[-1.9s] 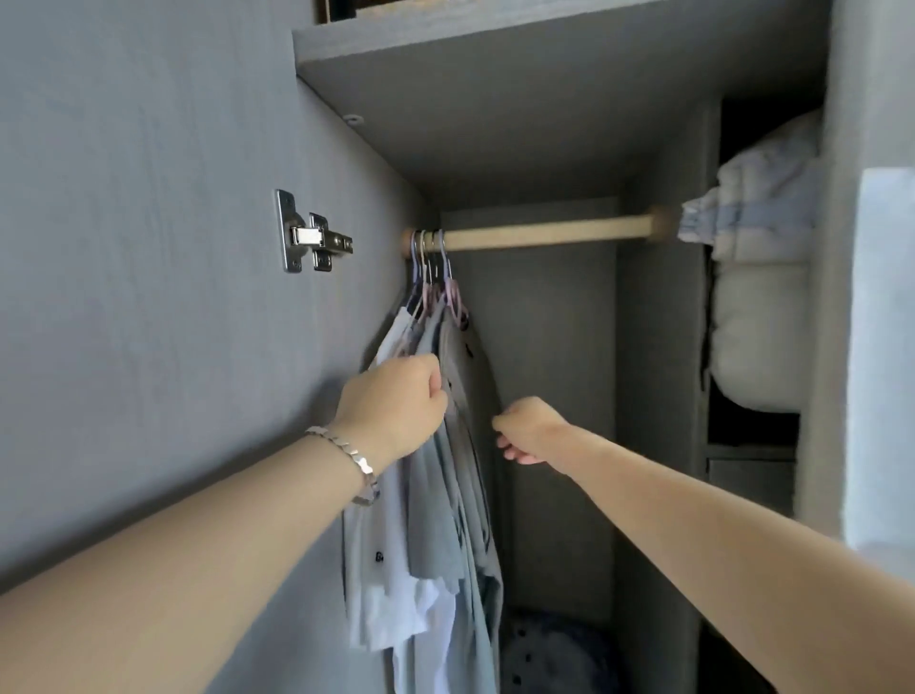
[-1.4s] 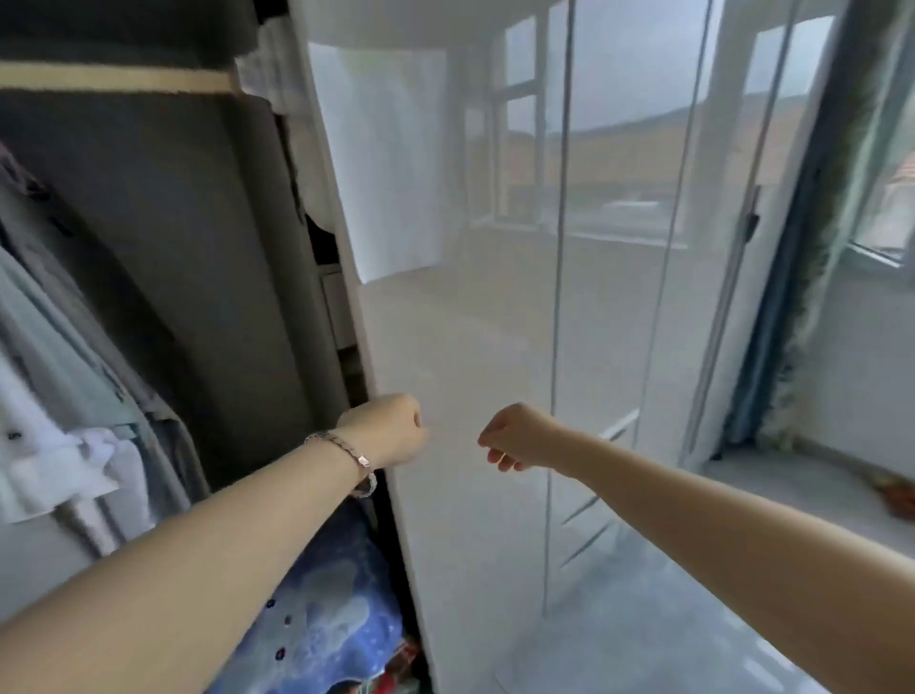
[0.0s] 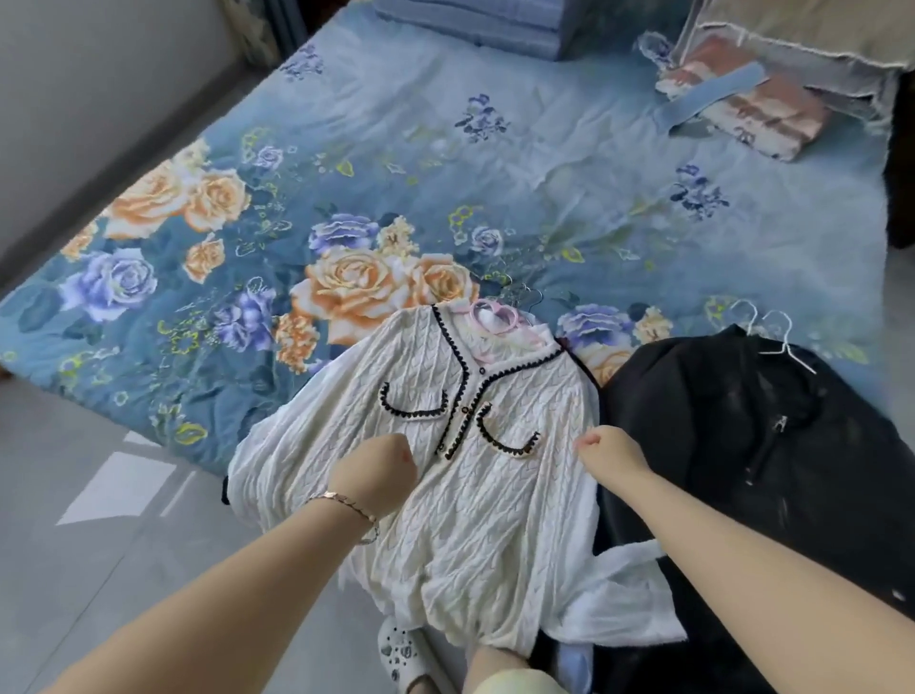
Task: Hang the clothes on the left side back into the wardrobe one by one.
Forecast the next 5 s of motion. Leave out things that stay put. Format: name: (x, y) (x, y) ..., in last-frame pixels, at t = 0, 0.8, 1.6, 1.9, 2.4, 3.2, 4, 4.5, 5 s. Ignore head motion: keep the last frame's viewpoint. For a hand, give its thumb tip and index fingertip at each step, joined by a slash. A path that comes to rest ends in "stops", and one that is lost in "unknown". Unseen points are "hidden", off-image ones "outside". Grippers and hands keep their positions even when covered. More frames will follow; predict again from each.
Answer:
white knit cardigan with black trim: (457, 472) (463, 438) (431, 510) outside outside hidden hidden hidden hidden
left hand: (395, 447)/(402, 465) (423, 361)/(429, 369) (247, 529)/(263, 538) outside unknown
right hand: (583, 443)/(581, 461) (540, 344)/(557, 337) (373, 425)/(419, 430) outside unknown

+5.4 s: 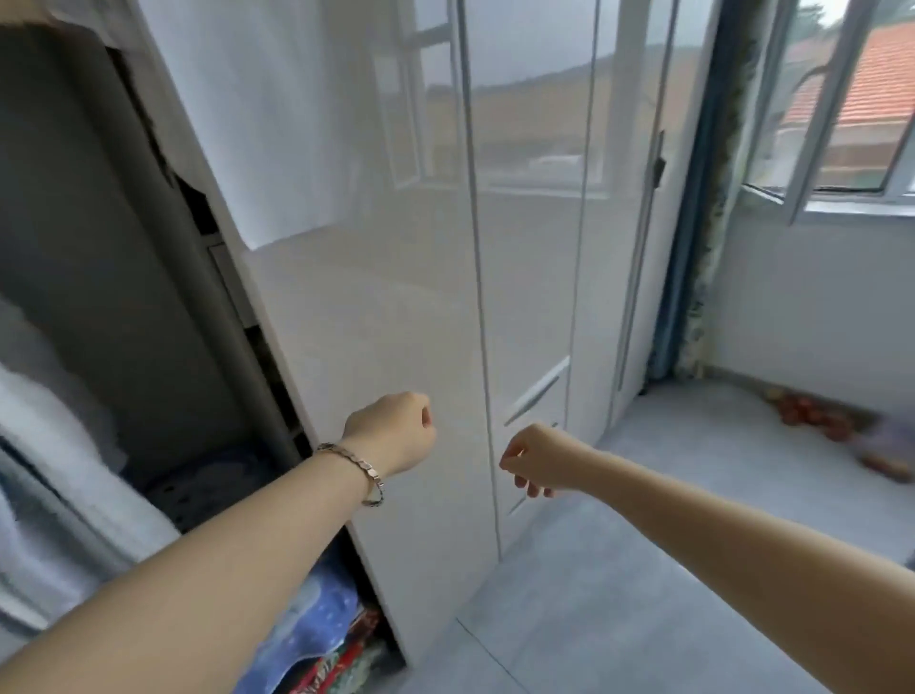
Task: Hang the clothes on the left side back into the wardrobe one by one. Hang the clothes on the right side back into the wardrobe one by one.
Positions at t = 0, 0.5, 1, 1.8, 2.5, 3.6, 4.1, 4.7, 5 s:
white collared shirt on wire hanger: outside outside outside outside outside outside (619, 520) (293, 421) (178, 330)
left hand: (412, 415)/(419, 419) outside outside outside outside (832, 465)/(845, 475) (468, 506)/(476, 520) outside outside
right hand: (500, 456)/(496, 470) outside outside unknown

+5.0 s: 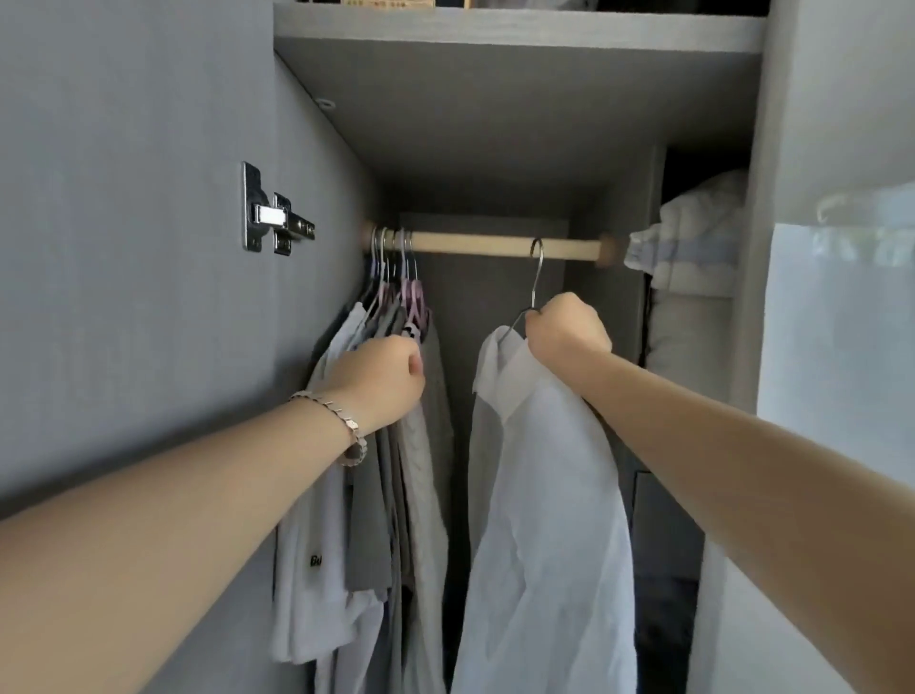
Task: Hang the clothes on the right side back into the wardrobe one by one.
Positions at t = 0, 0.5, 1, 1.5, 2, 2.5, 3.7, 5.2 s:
white collared shirt on wire hanger: (550, 529) (477, 418) (441, 478) stops
left hand: (413, 366)/(421, 380) (359, 292)/(371, 295) (366, 302)/(373, 304) (399, 314)/(403, 322) outside unknown
right hand: (538, 317)/(539, 334) (433, 272)/(433, 278) (433, 394)/(424, 390) (424, 434)/(434, 442) outside unknown

